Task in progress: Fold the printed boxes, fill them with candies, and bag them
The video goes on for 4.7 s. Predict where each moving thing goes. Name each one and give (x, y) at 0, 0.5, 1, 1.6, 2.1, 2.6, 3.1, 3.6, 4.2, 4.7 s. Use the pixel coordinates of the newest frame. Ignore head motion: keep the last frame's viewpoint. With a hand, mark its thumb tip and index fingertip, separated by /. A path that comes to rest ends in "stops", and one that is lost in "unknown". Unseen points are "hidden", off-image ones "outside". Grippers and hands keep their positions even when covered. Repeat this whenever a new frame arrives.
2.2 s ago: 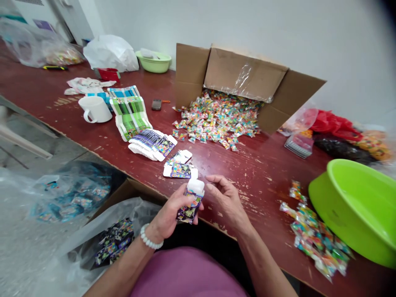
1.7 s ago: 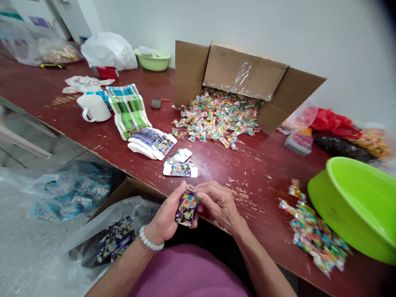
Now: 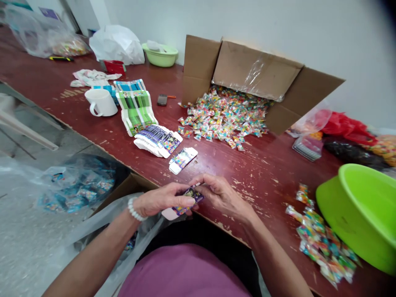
purple printed candy box: (185, 202) (190, 200) (195, 204) (195, 202) (197, 201) (200, 198) (199, 210) (197, 216) (195, 208) (195, 206)
left hand: (195, 202)/(199, 202) (207, 216)/(201, 210) (203, 212)/(203, 221) (211, 217)/(204, 214) (204, 202)/(203, 205) (197, 197)/(188, 177) (197, 196)/(199, 192) (196, 190)/(203, 187) (193, 182)/(204, 182) (194, 181)/(206, 183)
right hand: (197, 187)/(189, 189) (201, 195)/(203, 175) (198, 203)/(196, 198) (201, 208)/(203, 207) (202, 193)/(207, 186) (206, 188)/(208, 180) (206, 191)/(208, 194) (206, 196)/(204, 198) (203, 190)/(204, 195) (201, 189)/(202, 193)

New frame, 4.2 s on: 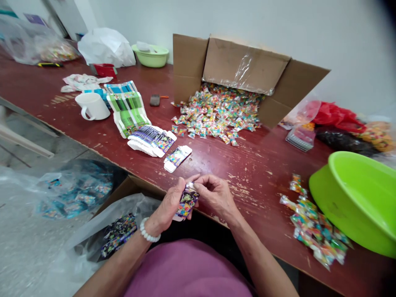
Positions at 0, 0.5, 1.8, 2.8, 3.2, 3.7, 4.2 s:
purple printed candy box: (186, 203) (187, 202) (187, 195) (188, 200) (189, 200) (188, 201) (179, 184)
left hand: (185, 178)/(198, 178) (186, 178)/(200, 179) (187, 175)/(197, 175) (188, 180)/(198, 176) (189, 179)/(202, 186) (188, 179)/(197, 176) (187, 181)/(180, 170)
right hand: (195, 185)/(197, 190) (193, 184)/(195, 189) (192, 183)/(191, 178) (195, 186)/(194, 190) (195, 187)/(192, 190) (192, 190)/(189, 187) (228, 145)/(229, 138)

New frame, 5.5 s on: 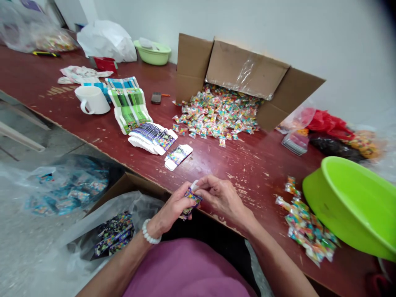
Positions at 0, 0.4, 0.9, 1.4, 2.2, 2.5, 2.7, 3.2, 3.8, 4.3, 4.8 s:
purple printed candy box: (189, 203) (190, 203) (188, 206) (187, 207) (187, 209) (184, 208) (171, 208) hidden hidden hidden hidden
purple printed candy box: (178, 156) (178, 156) (178, 156) (178, 156) (178, 156) (178, 156) (178, 156) (178, 158) (187, 164) (199, 188) (198, 197)
purple printed candy box: hidden hidden hidden hidden hidden hidden hidden hidden (186, 164) (199, 189) (200, 198)
left hand: (196, 198)/(200, 195) (193, 186)/(197, 191) (191, 185)/(196, 190) (186, 181)/(197, 184) (191, 184)/(200, 202) (188, 187)/(198, 186) (173, 189)/(181, 184) (140, 190)/(141, 182) (164, 169)/(164, 160) (196, 178)/(206, 188) (198, 183)/(207, 191)
right hand: (199, 191)/(196, 189) (196, 193)/(196, 183) (198, 189)/(198, 190) (195, 196)/(193, 198) (191, 194)/(192, 197) (187, 204)/(184, 196) (182, 200)/(181, 189) (181, 154)/(189, 148) (199, 154)/(200, 157) (210, 170)/(209, 166) (209, 184)/(212, 185)

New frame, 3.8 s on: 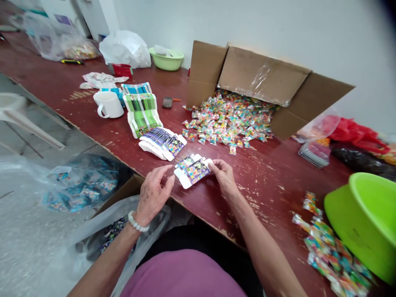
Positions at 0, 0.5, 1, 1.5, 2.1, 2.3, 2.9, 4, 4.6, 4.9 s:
purple printed candy box: (196, 172) (212, 203) (214, 214) (203, 199) (210, 214) (211, 220) (209, 203) (210, 219) (207, 220) (207, 217)
purple printed candy box: (195, 172) (213, 204) (216, 216) (235, 206) (242, 197) stops
left hand: (173, 177)/(173, 167) (207, 190)/(217, 201) (209, 196)/(218, 204) (196, 195)/(205, 199) (208, 210)/(215, 205) (208, 215)/(216, 207) (210, 199)/(212, 195) (208, 199)/(204, 190) (199, 187)/(213, 190) (203, 187)/(214, 189)
right hand: (209, 163)/(210, 165) (221, 181)/(220, 177) (220, 198)/(223, 199) (227, 189)/(227, 186) (216, 202)/(215, 192) (213, 207)/(215, 201) (217, 194)/(218, 190) (216, 198)/(215, 191) (210, 201)/(213, 202) (211, 198)/(214, 202)

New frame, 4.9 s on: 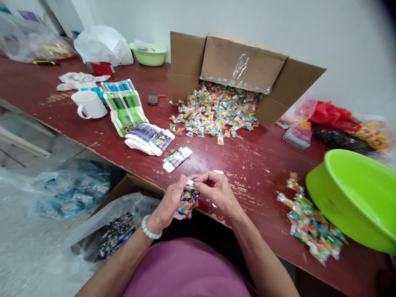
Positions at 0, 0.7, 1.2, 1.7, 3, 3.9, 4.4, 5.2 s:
purple printed candy box: (187, 200) (189, 212) (172, 180) (188, 202) (183, 205) (178, 207) hidden hidden
purple printed candy box: (218, 175) (218, 175) (218, 175) (218, 175) (218, 175) (218, 175) (205, 198) (180, 207)
colorful wrapped candy: (220, 140) (221, 138) (191, 181) (194, 188) hidden hidden hidden hidden
left hand: (186, 175)/(200, 177) (194, 202)/(197, 199) (172, 173)/(167, 170) (192, 209)/(195, 195) (181, 179)/(195, 187) (182, 186)/(191, 186) (152, 211)/(156, 215) (194, 226)/(190, 224)
right hand: (193, 184)/(197, 187) (218, 139)/(220, 142) (199, 183)/(199, 183) (197, 186)/(197, 182) (192, 190)/(189, 192) (177, 213)/(179, 195) (208, 216)/(200, 211) (187, 207)/(185, 201)

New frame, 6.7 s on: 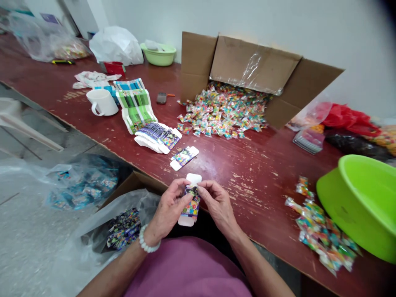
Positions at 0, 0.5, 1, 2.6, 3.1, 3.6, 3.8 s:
purple printed candy box: (190, 202) (190, 201) (191, 197) hidden hidden (178, 246) (217, 214)
handful of wrapped candies: hidden hidden (215, 129) (212, 122) (237, 141) (247, 159) (246, 157)
left hand: (194, 196)/(191, 185) (190, 188)/(186, 181) (188, 180)/(200, 182) unknown
right hand: (199, 188)/(198, 189) (197, 187)/(198, 188) (197, 186)/(197, 188) (185, 126)/(190, 121) (212, 151)/(209, 148) (229, 163)/(221, 166) (227, 164)/(222, 167)

